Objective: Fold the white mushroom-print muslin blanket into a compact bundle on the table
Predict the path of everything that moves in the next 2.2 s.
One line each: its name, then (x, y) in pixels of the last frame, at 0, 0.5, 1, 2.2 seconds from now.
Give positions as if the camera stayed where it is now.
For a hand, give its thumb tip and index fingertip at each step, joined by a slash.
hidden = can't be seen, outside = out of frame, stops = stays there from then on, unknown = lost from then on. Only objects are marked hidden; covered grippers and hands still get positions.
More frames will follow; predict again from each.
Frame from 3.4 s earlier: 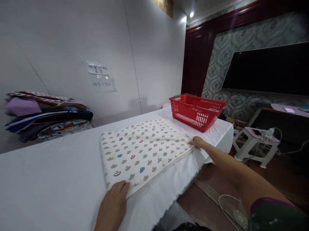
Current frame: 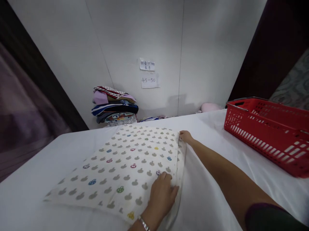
left hand: (175, 189)/(173, 184) (173, 184)/(172, 179) (167, 182)/(171, 175) (178, 190)/(181, 178)
right hand: (178, 135)/(178, 136) (177, 132)/(177, 132) (175, 136)/(176, 130) (184, 135)/(184, 135)

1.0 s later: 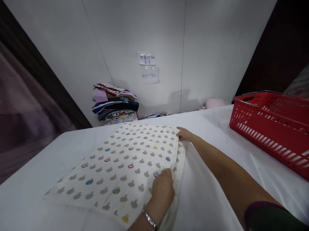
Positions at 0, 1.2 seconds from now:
left hand: (165, 185)/(169, 177) (176, 193)/(180, 180)
right hand: (175, 135)/(177, 128) (185, 134)/(185, 134)

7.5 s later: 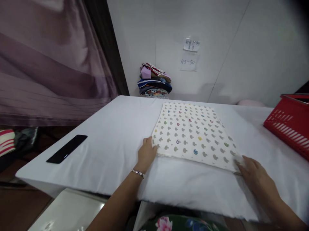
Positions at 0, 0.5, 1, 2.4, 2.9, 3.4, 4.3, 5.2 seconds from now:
left hand: (155, 145)/(153, 137) (180, 157)/(181, 157) (180, 154)/(180, 155) (181, 156)/(182, 156) (180, 154)/(184, 155) (180, 157)/(184, 157) stops
right hand: (239, 165)/(241, 157) (201, 160)/(196, 158) (202, 158)/(195, 154) (199, 160)/(193, 157) stops

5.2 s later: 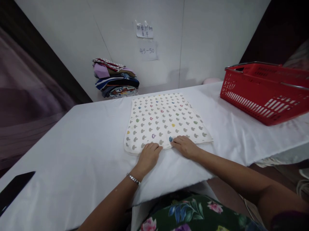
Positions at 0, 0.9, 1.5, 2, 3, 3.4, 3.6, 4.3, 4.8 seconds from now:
left hand: (157, 151)/(162, 149) (158, 148)/(162, 145) (158, 148)/(163, 146) (158, 148)/(162, 146) (178, 151)/(179, 148) (184, 145)/(183, 147) (183, 144)/(182, 147) (181, 145)/(183, 148) (181, 145)/(182, 146)
right hand: (174, 147)/(170, 146) (209, 133)/(210, 135) (203, 136)/(209, 138) (203, 136)/(211, 139) (216, 139)/(213, 138) (212, 140)/(207, 139) (211, 140)/(206, 139) (209, 140)/(206, 140) (207, 140)/(206, 141)

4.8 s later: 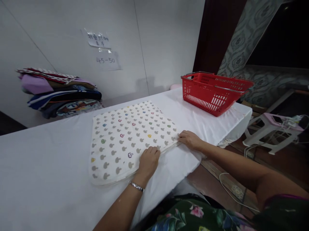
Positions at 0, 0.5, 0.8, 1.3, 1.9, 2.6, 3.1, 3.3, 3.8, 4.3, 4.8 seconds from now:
left hand: (157, 154)/(159, 155) (157, 155)/(160, 156) (159, 155)/(160, 156) (160, 155)/(159, 157) (159, 153)/(159, 155) (158, 155)/(161, 154) (157, 152)/(160, 153) (158, 154)/(160, 155) (157, 156)/(160, 154) (156, 158)/(161, 154) (162, 157)/(166, 155)
right hand: (180, 141)/(179, 142) (181, 143)/(181, 144) (181, 142)/(180, 144) (181, 141)/(180, 143) (182, 140)/(180, 141) (182, 142)/(180, 142) (181, 143)/(179, 143) (181, 144)/(179, 143) (181, 143)/(178, 142) (182, 141)/(180, 142) (187, 134)/(185, 137)

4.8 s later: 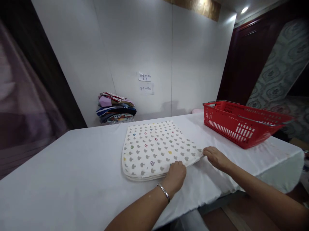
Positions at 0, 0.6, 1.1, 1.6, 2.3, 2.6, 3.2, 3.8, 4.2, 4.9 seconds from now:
left hand: (177, 174)/(181, 173) (187, 181)/(189, 172) (191, 193)/(193, 173) (179, 178)/(180, 163) (176, 165)/(178, 162) (177, 165)/(178, 163) (179, 166)/(178, 164) (179, 170)/(181, 165) unknown
right hand: (206, 157)/(203, 160) (206, 164)/(204, 167) (187, 138)/(185, 138) (179, 130)/(180, 132) (177, 128)/(179, 130) (176, 127)/(178, 128) (170, 127)/(171, 124) (168, 131)/(170, 128) (161, 145)/(159, 139) (133, 183)/(132, 178)

